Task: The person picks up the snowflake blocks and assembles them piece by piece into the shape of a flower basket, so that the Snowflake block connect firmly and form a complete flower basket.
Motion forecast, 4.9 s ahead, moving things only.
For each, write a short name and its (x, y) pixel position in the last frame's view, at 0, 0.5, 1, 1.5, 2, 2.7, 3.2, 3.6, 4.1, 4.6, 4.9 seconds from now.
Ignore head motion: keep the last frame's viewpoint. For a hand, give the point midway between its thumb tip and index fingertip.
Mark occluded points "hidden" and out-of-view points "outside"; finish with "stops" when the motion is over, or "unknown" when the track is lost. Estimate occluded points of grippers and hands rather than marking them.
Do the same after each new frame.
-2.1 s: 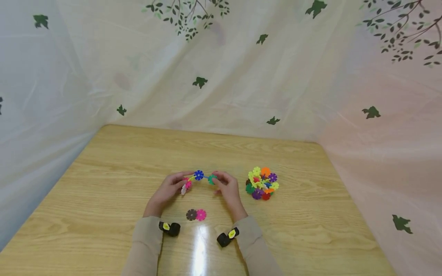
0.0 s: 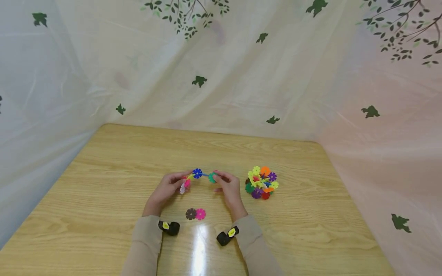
multicolored snowflake block chain: (198, 173) (197, 174) (198, 175) (199, 174) (198, 175) (198, 175) (199, 174) (199, 174) (195, 179) (192, 185) (191, 185)
left hand: (189, 175) (191, 176) (191, 176) (192, 176) (192, 177) (191, 176) (191, 176) (191, 174) (193, 177) (198, 183) (200, 185)
right hand: (215, 173) (214, 175) (214, 177) (215, 176) (213, 177) (213, 176) (214, 175) (214, 175) (210, 177) (208, 180) (207, 181)

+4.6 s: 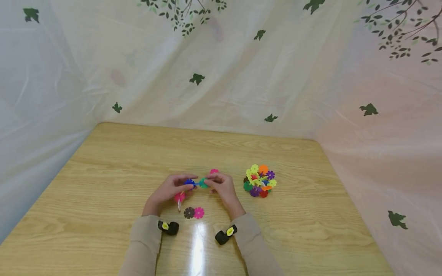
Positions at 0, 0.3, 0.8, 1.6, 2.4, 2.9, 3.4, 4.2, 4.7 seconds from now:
multicolored snowflake block chain: (190, 183) (189, 184) (188, 184) (188, 184) (178, 183) stops
right hand: (206, 179) (205, 180) (205, 181) (204, 181) (200, 190) (198, 204) (198, 211) (201, 209) (202, 211)

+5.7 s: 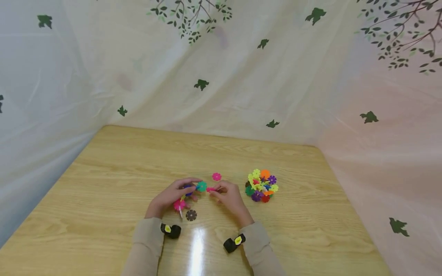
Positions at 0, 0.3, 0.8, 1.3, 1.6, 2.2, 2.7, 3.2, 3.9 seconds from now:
multicolored snowflake block chain: (188, 190) (189, 190) (191, 190) (191, 191) (190, 191) (190, 190) (190, 190) (195, 183) (197, 177)
pink snowflake block: (212, 189) (212, 189) (213, 189) (213, 190) (212, 191) (212, 190) (212, 190) (217, 184) (219, 180)
right hand: (212, 192) (211, 192) (212, 191) (211, 191) (210, 192) (210, 192) (210, 191) (216, 185) (217, 180)

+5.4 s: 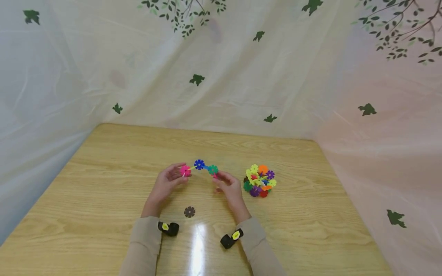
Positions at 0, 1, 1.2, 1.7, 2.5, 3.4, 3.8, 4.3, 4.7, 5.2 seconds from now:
multicolored snowflake block chain: (200, 165) (199, 164) (200, 165) (201, 166) (201, 166) (201, 166) (202, 166) (202, 166) (201, 166) (189, 160)
pink snowflake block: (216, 177) (215, 176) (216, 177) (217, 177) (218, 178) (218, 178) (219, 177) (219, 176) (218, 176) (208, 168)
left hand: (188, 171) (188, 171) (189, 172) (190, 174) (189, 173) (189, 174) (188, 175) (190, 179) (189, 180) (179, 175)

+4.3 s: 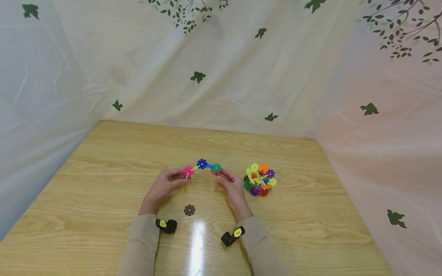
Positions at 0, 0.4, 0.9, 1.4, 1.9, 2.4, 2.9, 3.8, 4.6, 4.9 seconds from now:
multicolored snowflake block chain: (202, 164) (201, 164) (189, 157) (183, 155) (184, 155) (185, 155) (188, 156) (200, 157) stops
pink snowflake block: (219, 175) (218, 174) (208, 167) (203, 162) (203, 162) (205, 162) (207, 164) (221, 160) (220, 154) (220, 155)
brown snowflake block: (189, 210) (189, 210) (189, 210) (189, 210) (189, 210) (189, 210) (190, 212) (198, 187) stops
left hand: (190, 177) (189, 178) (179, 173) (173, 172) (174, 172) (176, 172) (179, 171) (193, 175) (196, 176) (197, 176)
right hand: (219, 173) (218, 174) (213, 177) (201, 194) (191, 206) (190, 210) (191, 211) (199, 188) stops

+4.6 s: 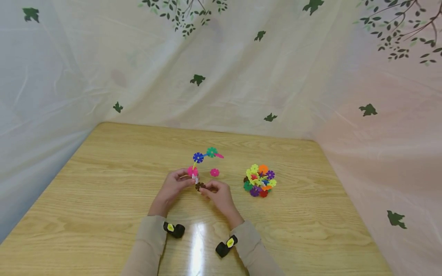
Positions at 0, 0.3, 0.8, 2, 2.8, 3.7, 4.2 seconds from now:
multicolored snowflake block chain: (198, 158) (199, 159) (198, 160) (201, 158) (197, 157) (192, 161) (189, 164)
pink snowflake block: (220, 156) (220, 157) (218, 155) (223, 155) (217, 150) (211, 153) (209, 155)
left hand: (196, 178) (197, 177) (199, 178) (201, 179) (200, 177) (190, 168) (190, 166)

